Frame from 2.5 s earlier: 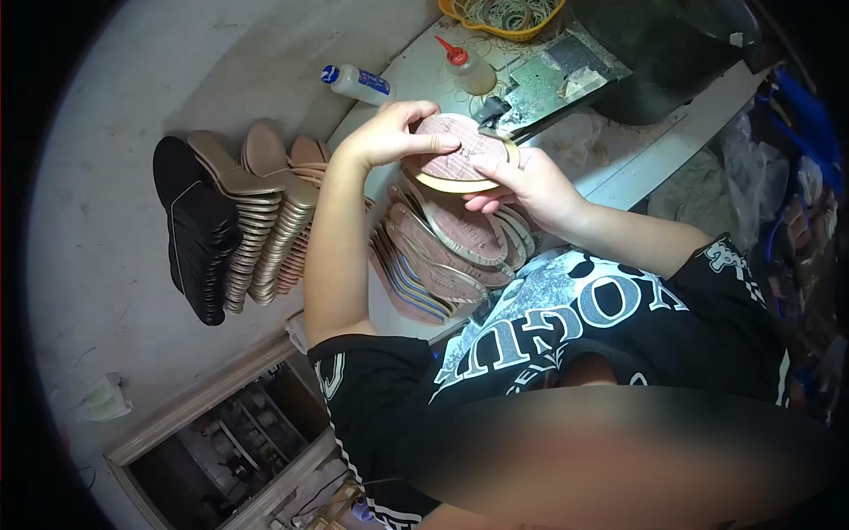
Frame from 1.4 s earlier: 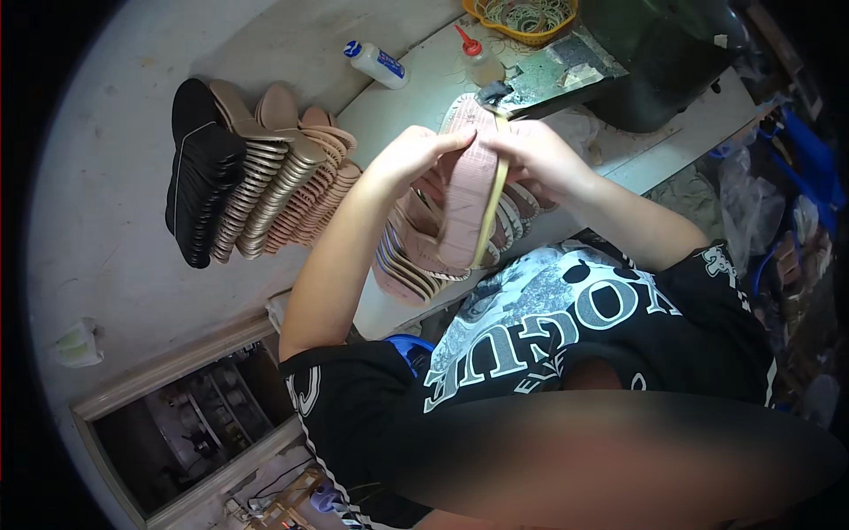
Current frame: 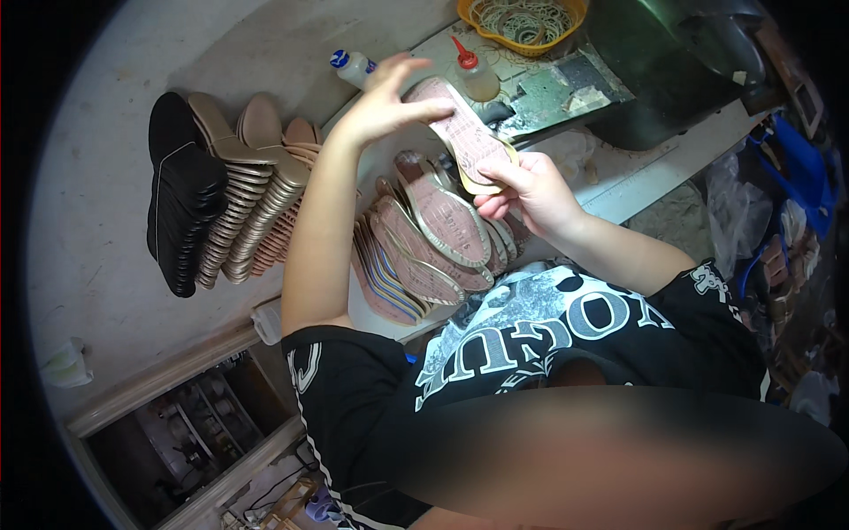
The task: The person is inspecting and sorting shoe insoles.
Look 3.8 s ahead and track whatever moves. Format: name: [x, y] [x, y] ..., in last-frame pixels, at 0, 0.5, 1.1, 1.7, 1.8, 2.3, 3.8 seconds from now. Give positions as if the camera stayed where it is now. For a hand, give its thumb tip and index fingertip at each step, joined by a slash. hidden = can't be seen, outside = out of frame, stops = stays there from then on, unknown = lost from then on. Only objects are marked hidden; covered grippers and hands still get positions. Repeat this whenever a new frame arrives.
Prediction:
pink insole with gold trim: [462, 135] [468, 143] [445, 160] [464, 220] [498, 212] [501, 174] [483, 241]
left hand: [445, 115]/[424, 73] [460, 144]/[446, 116] [462, 150]/[439, 149] [473, 145]/[459, 175] [480, 143]/[462, 178] [462, 123]/[436, 162] [449, 173]/[484, 163]
right hand: [486, 164]/[478, 182] [484, 151]/[470, 169] [488, 137]/[472, 158] [490, 139]/[480, 158] [499, 149]/[492, 170] [535, 172]/[525, 192] [475, 221]/[493, 223]

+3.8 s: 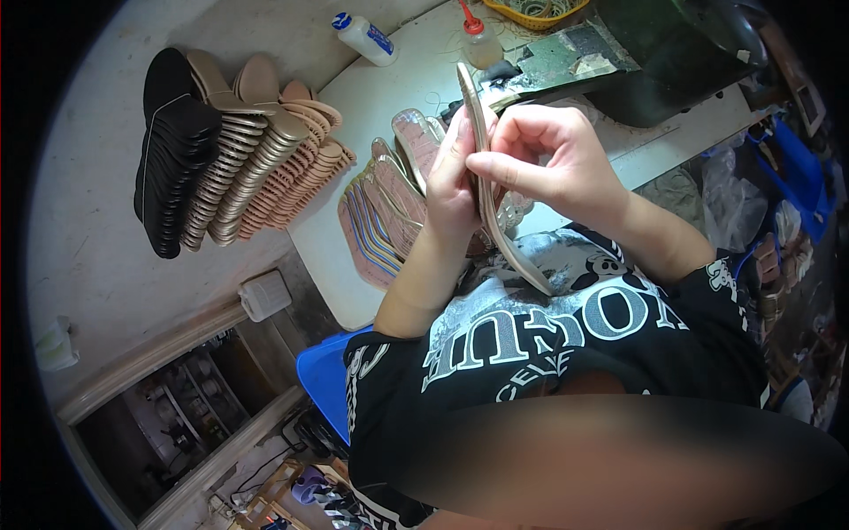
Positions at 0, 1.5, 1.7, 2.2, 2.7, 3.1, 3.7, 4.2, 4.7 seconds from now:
pink insole with gold trim: [487, 192] [497, 188] [500, 203] [485, 157] [490, 159] [497, 152] [503, 131] [423, 196] [452, 190]
pink insole with gold trim: [357, 242] [357, 242] [357, 242] [357, 242] [357, 242] [357, 242] [357, 242] [357, 242] [351, 260]
left hand: [454, 124]/[489, 117] [509, 182]/[486, 174] [473, 164]/[458, 160] [499, 152]/[474, 137] [494, 152]/[478, 134] [479, 130]/[464, 112] [454, 72]/[436, 85] [335, 211]/[339, 220] [361, 250]/[334, 255]
right hand: [481, 167]/[500, 171] [520, 192]/[537, 180] [533, 144]/[551, 135] [510, 161]/[524, 156] [511, 160]/[523, 149] [527, 160]/[522, 142] [537, 136]/[522, 144] [455, 201]/[451, 191] [503, 185]/[486, 165]

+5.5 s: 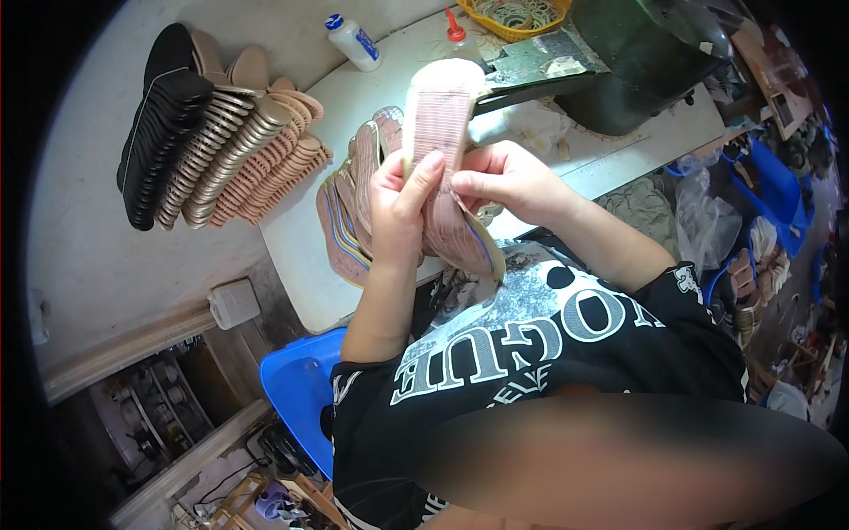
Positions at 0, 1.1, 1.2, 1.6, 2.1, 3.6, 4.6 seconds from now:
pink insole with gold trim: [444, 166] [471, 114] [469, 113] [451, 105] [437, 97] [487, 150] [460, 100]
left hand: [437, 161]/[446, 157] [451, 64]/[429, 75] [450, 62]/[429, 73] [436, 53]/[411, 66] [445, 93]/[431, 85] [454, 110]/[447, 144] [412, 67]/[387, 92]
right hand: [457, 180]/[455, 199] [504, 164]/[489, 160] [497, 167]/[484, 167] [473, 138]/[461, 144] [462, 102]/[446, 110] [472, 142]/[468, 145] [465, 129]/[449, 151]

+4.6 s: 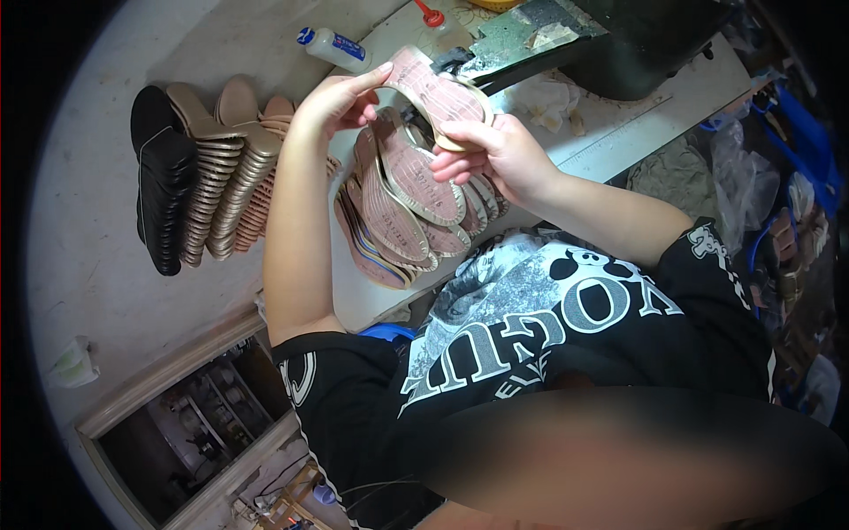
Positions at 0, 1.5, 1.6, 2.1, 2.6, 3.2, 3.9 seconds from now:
pink insole with gold trim: [435, 99] [468, 166] [470, 168] [452, 173] [469, 131] [412, 164] [463, 252]
left hand: [390, 66]/[374, 95] [455, 114]/[436, 149] [454, 115]/[435, 149] [433, 102]/[415, 137] [428, 76]/[408, 114] [394, 136]/[393, 112] [430, 186]/[487, 197]
right hand: [451, 127]/[441, 151] [480, 111]/[474, 139] [481, 114]/[473, 139] [465, 115]/[448, 132] [502, 133]/[492, 147] [435, 152]/[445, 155] [456, 240]/[473, 241]

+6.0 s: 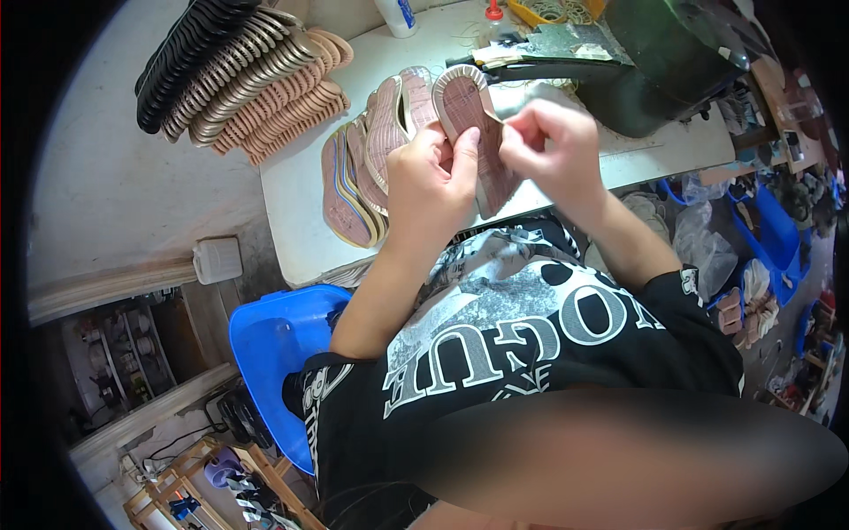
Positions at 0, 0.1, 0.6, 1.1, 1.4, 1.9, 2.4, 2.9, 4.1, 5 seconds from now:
pink insole with gold trim: [478, 139] [467, 141] [503, 115] [496, 85] [435, 125] [385, 119] [385, 119] [385, 119] [385, 119] hidden
pink insole with yellow edging: [341, 196] [341, 196] [341, 196] [341, 196] [341, 196] [317, 203] [445, 156] [466, 139] [487, 81] [457, 80]
left hand: [473, 136]/[470, 131] [456, 123]/[457, 124] [470, 69]/[453, 75] [441, 37]/[439, 52] [325, 155]/[316, 167] [336, 203]/[299, 200] [431, 125]/[436, 119] [473, 124]/[466, 119] [457, 32]/[445, 42] [438, 61]/[473, 51]
right hand: [503, 137]/[511, 139] [511, 143]/[520, 131] [535, 133]/[516, 128] [520, 95]/[501, 91] [463, 133]/[450, 119] [495, 162]/[482, 166] [478, 170]/[454, 166] [483, 169]/[485, 183] [505, 119]/[487, 133] [484, 169]/[471, 164]

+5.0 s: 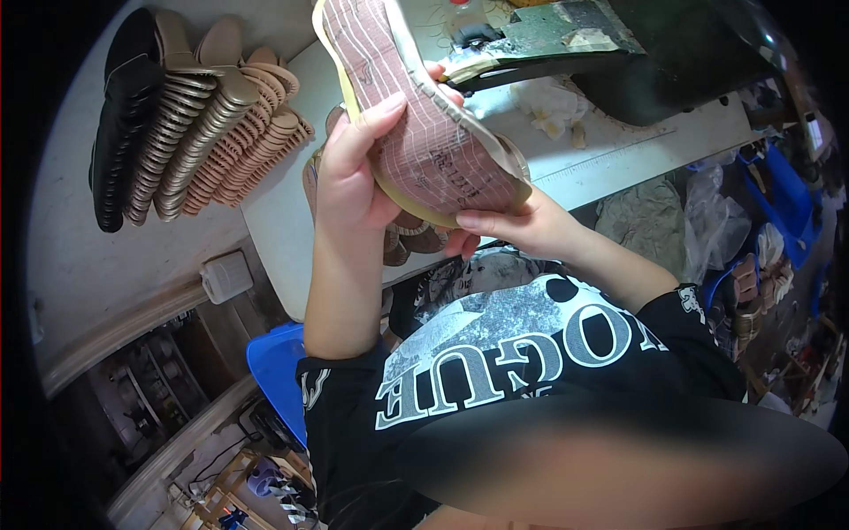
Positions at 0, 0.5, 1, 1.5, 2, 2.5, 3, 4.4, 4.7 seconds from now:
pink insole with yellow edging: [414, 117] [387, 218] [234, 126] [375, 130] [371, 146] [382, 151] [408, 159] [406, 104] [436, 86]
left hand: [384, 95]/[432, 65] [399, 119]/[448, 80] [330, 73]/[363, 41] [394, 99]/[403, 80] [393, 119]/[400, 101] [410, 128]/[419, 114] [436, 140]/[437, 123] [419, 102]/[404, 85] [431, 57]/[428, 53]
right hand: [465, 215]/[452, 202] [517, 151]/[497, 150] [438, 129]/[435, 68] [474, 89]/[477, 76] [478, 118]/[483, 116] [473, 122]/[480, 127] [489, 153]/[482, 135] [502, 165]/[483, 157] [494, 167]/[470, 156]

